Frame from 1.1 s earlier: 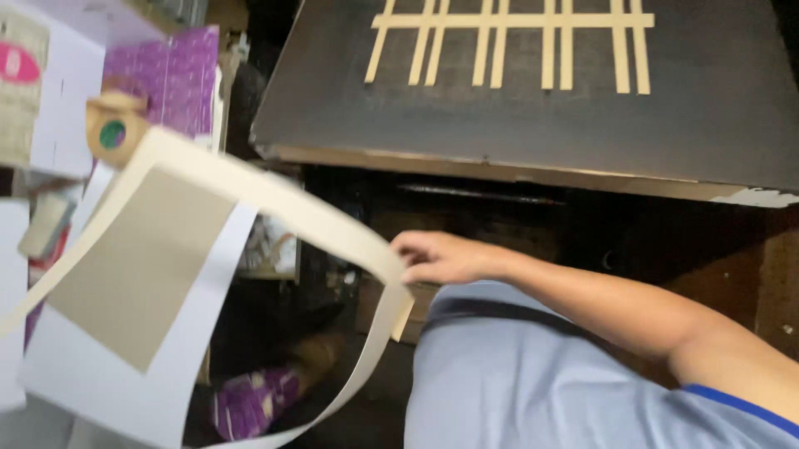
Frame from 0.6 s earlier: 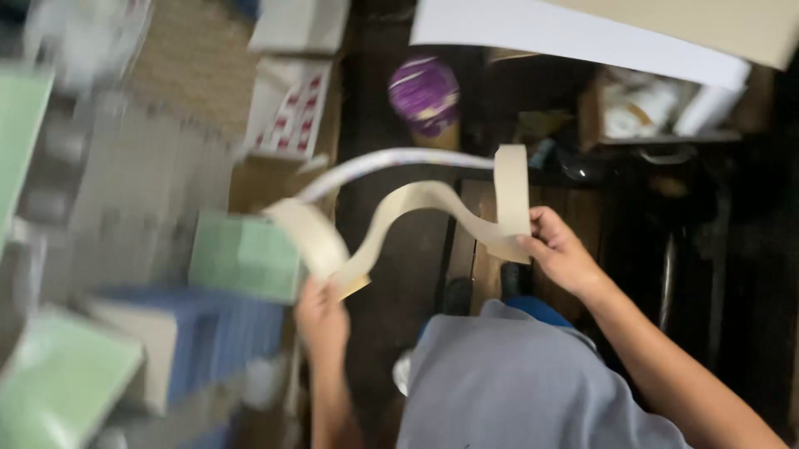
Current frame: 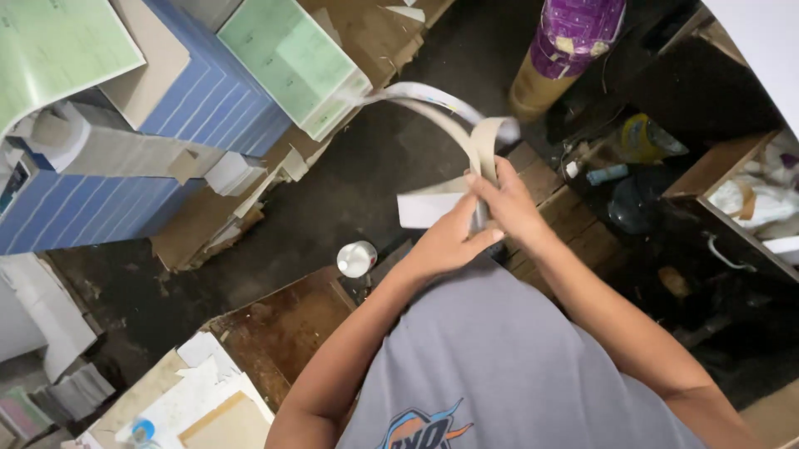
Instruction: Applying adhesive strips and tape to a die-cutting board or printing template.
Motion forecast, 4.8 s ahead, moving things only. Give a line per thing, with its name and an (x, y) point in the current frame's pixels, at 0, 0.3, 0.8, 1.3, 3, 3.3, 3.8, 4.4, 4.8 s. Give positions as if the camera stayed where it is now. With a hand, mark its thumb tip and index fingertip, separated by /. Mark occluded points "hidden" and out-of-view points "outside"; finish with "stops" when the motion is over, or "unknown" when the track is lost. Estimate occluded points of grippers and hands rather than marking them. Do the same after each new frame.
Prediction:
long cardboard offcut strip: (464, 140) (453, 130) (397, 173) (381, 145) (557, 185) (571, 215) (610, 259) (635, 293) (588, 363)
left hand: (495, 233)/(482, 186) (466, 220)/(466, 185) (392, 196)/(375, 140) (371, 181)/(357, 164) unknown
right hand: (474, 181)/(479, 163) (484, 151)/(474, 134) (429, 161)/(424, 159) (430, 118)/(401, 107) (484, 159)/(485, 153) (504, 175)/(513, 179) (579, 207)/(576, 212) (625, 330)/(633, 325) (580, 438)/(565, 429)

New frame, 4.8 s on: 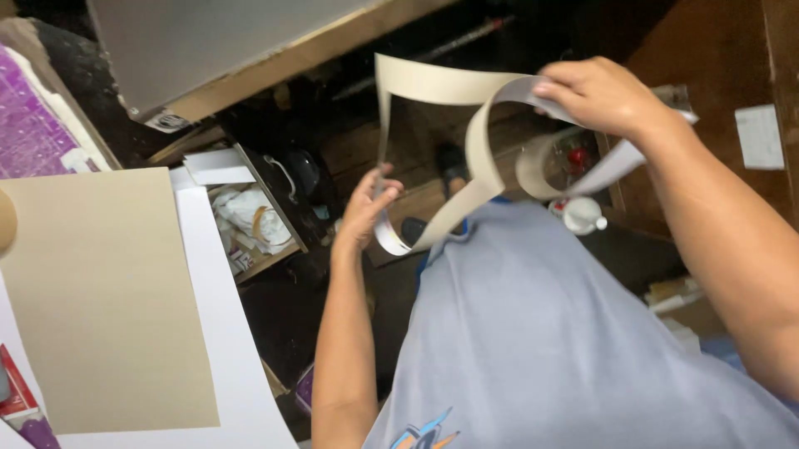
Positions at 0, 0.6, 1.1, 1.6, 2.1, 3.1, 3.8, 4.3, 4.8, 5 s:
long cardboard offcut strip: (477, 150) (552, 118) (606, 99) (647, 149) (645, 161) (620, 28) (645, 1) outside (575, 50) (577, 45)
left hand: (396, 193)/(386, 166) (432, 177)/(394, 145) (474, 171)/(448, 142) (426, 114)/(434, 104) (441, 70)/(464, 67) outside outside outside (615, 148)/(605, 124) (612, 137)/(612, 133)
right hand: (537, 94)/(539, 95) (640, 65)/(630, 72) (705, 70)/(684, 72) (711, 126)/(694, 105) (657, 152)/(652, 129) (710, 120)/(728, 103) (552, 118)/(571, 64) (664, 59)/(657, 48) (609, 80)/(599, 67) (597, 90)/(602, 62)

